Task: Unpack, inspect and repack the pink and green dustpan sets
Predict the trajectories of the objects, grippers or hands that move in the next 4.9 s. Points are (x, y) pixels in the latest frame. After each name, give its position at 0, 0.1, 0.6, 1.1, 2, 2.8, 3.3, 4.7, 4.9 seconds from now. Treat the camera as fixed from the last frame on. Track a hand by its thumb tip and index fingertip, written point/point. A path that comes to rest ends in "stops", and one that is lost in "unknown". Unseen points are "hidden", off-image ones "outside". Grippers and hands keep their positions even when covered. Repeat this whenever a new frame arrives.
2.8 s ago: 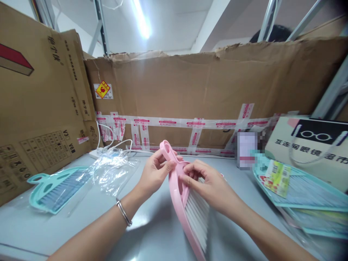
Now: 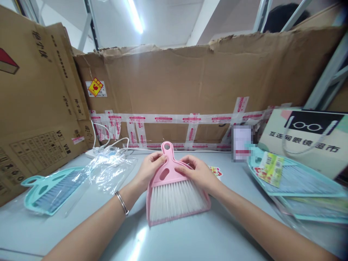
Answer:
pink dustpan: (175, 190) (176, 192) (180, 196) (177, 189) (173, 174) (179, 178) (176, 158) (188, 180) (189, 176)
pink brush with white bristles: (173, 185) (176, 189) (179, 192) (175, 184) (172, 169) (178, 171) (172, 151) (181, 174) (183, 170)
yellow-green paper label: (215, 173) (215, 173) (215, 173) (215, 173) (215, 180) (184, 189) (183, 158) (198, 177) (197, 172)
clear plastic bag: (110, 171) (110, 171) (110, 171) (110, 171) (110, 171) (110, 171) (110, 171) (96, 184) (108, 182)
left hand: (170, 156)/(170, 160) (172, 158)/(173, 163) (176, 162)/(178, 165) (170, 156)/(171, 158) (172, 167)/(171, 160) (181, 176)/(184, 166) (174, 162)/(171, 149) (129, 172)/(130, 167) (134, 173)/(140, 168)
right hand: (176, 167)/(177, 165) (176, 164)/(175, 167) (176, 161)/(185, 174) (181, 160)/(180, 155) (211, 172)/(215, 168) (180, 184)/(185, 183) (194, 160)/(192, 157) (195, 172)/(191, 169) (196, 170)/(194, 165)

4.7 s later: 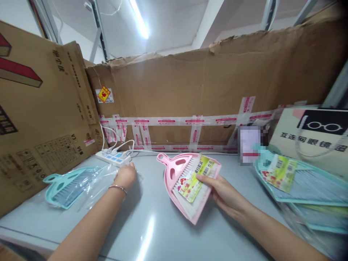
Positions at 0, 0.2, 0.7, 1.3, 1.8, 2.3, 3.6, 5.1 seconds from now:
pink dustpan: (188, 181) (190, 178) (190, 182) (184, 179) (193, 165) (185, 167) (183, 157) (175, 165)
pink brush with white bristles: (182, 175) (184, 171) (183, 175) (178, 165) (189, 158) (184, 159) (182, 152) (174, 162)
yellow-green paper label: (197, 178) (197, 174) (198, 180) (192, 179) (202, 169) (188, 167) (187, 162) (182, 177)
clear plastic bag: (103, 183) (113, 181) (139, 165) (177, 151) (185, 147) (182, 155) (181, 157) (175, 173)
left hand: (133, 173)/(135, 168) (138, 173)/(144, 169) (148, 155)/(151, 157) (184, 174)/(186, 173) (175, 161)/(165, 150) (176, 166)/(176, 164) (170, 159)/(172, 159) (169, 161)/(168, 160)
right hand: (195, 174)/(192, 171) (197, 172)/(195, 167) (196, 174)/(193, 170) (189, 176)/(188, 172) (199, 167)/(203, 160) unknown

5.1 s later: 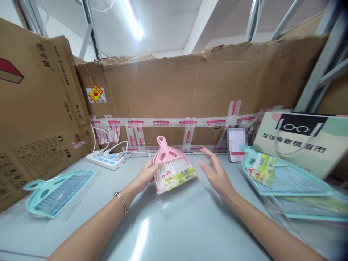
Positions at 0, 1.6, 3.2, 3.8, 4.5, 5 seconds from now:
pink dustpan: (171, 165) (164, 175) (153, 174) (138, 170) stops
pink brush with white bristles: (170, 162) (170, 169) (182, 170) stops
yellow-green paper label: (177, 177) (200, 173) (207, 176) stops
clear plastic bag: (172, 174) (108, 169) stops
green dustpan: (285, 178) (285, 178) (279, 176) (238, 162) (174, 159) (176, 162)
green brush with blue bristles: (280, 175) (280, 175) (276, 174) (237, 159) (176, 156) (178, 160)
yellow-green paper label: (263, 169) (263, 169) (262, 168) (221, 156) (169, 158) (173, 163)
clear plastic bag: (288, 183) (288, 183) (282, 186) (243, 176) (179, 164) (180, 166)
left hand: (165, 162)/(164, 161) (162, 160)/(163, 149) (141, 170)/(149, 163) (170, 178)/(173, 165) (157, 149)/(153, 159) (161, 154)/(157, 164)
right hand: (197, 167)/(196, 156) (201, 164)/(203, 158) (299, 172)/(314, 178) (263, 147)/(271, 150) (189, 159)/(190, 163) (192, 162)/(191, 166)

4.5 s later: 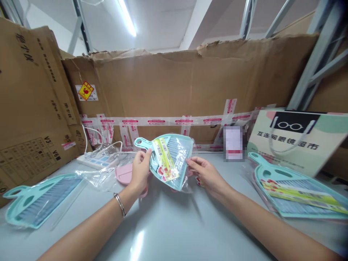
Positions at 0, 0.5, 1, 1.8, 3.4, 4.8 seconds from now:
green dustpan: (170, 161) (171, 164) (196, 154) (160, 161) (139, 170) (132, 175)
green brush with blue bristles: (172, 157) (174, 161) (194, 152) (173, 162) (178, 168) (178, 168)
yellow-green paper label: (165, 159) (168, 164) (195, 180) (197, 210) stops
clear plastic bag: (175, 165) (176, 168) (115, 146) (104, 156) stops
green dustpan: (296, 192) (296, 192) (296, 192) (296, 192) (261, 164) (168, 160)
green brush with blue bristles: (293, 188) (293, 188) (293, 188) (293, 188) (258, 159) (168, 155)
yellow-green paper label: (300, 194) (300, 194) (300, 194) (300, 194) (263, 166) (179, 163)
clear plastic bag: (300, 197) (300, 197) (300, 197) (300, 197) (270, 181) (168, 156)
left hand: (152, 150)/(148, 160) (156, 155)/(152, 166) (111, 146)/(101, 144) (160, 159)/(159, 148) (155, 161)/(158, 161) (153, 151)/(149, 159)
right hand: (186, 160)/(186, 164) (188, 163)/(187, 166) (206, 157)/(205, 157) (169, 162)/(170, 151) (274, 152)/(273, 154) (184, 158)/(186, 157)

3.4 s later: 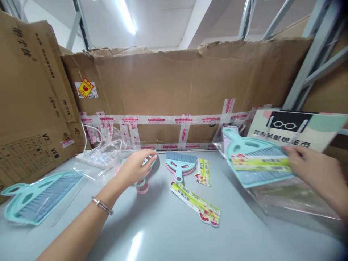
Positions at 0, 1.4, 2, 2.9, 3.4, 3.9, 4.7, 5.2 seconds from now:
green dustpan: (142, 165) (127, 168) stops
green dustpan: (258, 161) (171, 156) (200, 140) (142, 156) (145, 158) (130, 157) stops
green brush with blue bristles: (256, 157) (170, 151) (199, 139) (175, 157) (179, 160) stops
yellow-green paper label: (260, 163) (180, 159) (161, 177) stops
clear plastic bag: (266, 178) (170, 153) (118, 147) (111, 148) (111, 148) (111, 148) (111, 148) hidden
pink dustpan: (283, 194) (283, 194) (283, 194) (283, 194) (248, 178) (221, 167) (175, 150) (189, 143)
pink brush with white bristles: hidden (271, 178) (271, 178) (271, 178) (242, 169) (215, 160) (168, 149) (186, 142)
yellow-green paper label: hidden (288, 192) (288, 192) (288, 192) (250, 180) (221, 170) (179, 162) (191, 168)
clear plastic bag: hidden (284, 190) (284, 190) (284, 190) (254, 186) (228, 182) (175, 161) (127, 145)
left hand: (157, 158)/(159, 158) (154, 148)/(150, 157) (140, 148)/(134, 134) (140, 153)/(140, 151) (137, 153)/(141, 154) (169, 157)/(168, 147) (153, 147)/(149, 158) (113, 142)/(109, 145)
right hand: (271, 149)/(270, 152) (184, 155)/(187, 155) (214, 141)/(216, 142) (186, 157)/(178, 159) unknown

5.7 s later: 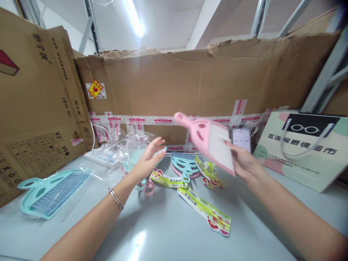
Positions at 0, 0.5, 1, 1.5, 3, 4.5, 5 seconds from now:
pink dustpan: (210, 142) (179, 173) (165, 181) (170, 185) (159, 186) (177, 190) (181, 164)
pink brush with white bristles: (209, 139) (187, 176) (238, 159) (236, 161) (167, 185) (176, 186) (181, 161)
left hand: (165, 151)/(164, 139) (175, 164)/(178, 149) (157, 153)/(166, 146) (161, 157)/(169, 150) (168, 157)/(171, 153) (174, 157)/(178, 155) (166, 157)/(167, 156)
right hand: (221, 144)/(219, 143) (182, 167)/(180, 159) (235, 153)/(234, 151) (231, 153)/(230, 150) (170, 168)/(169, 176) (175, 159)/(171, 160) (210, 143)/(204, 144)

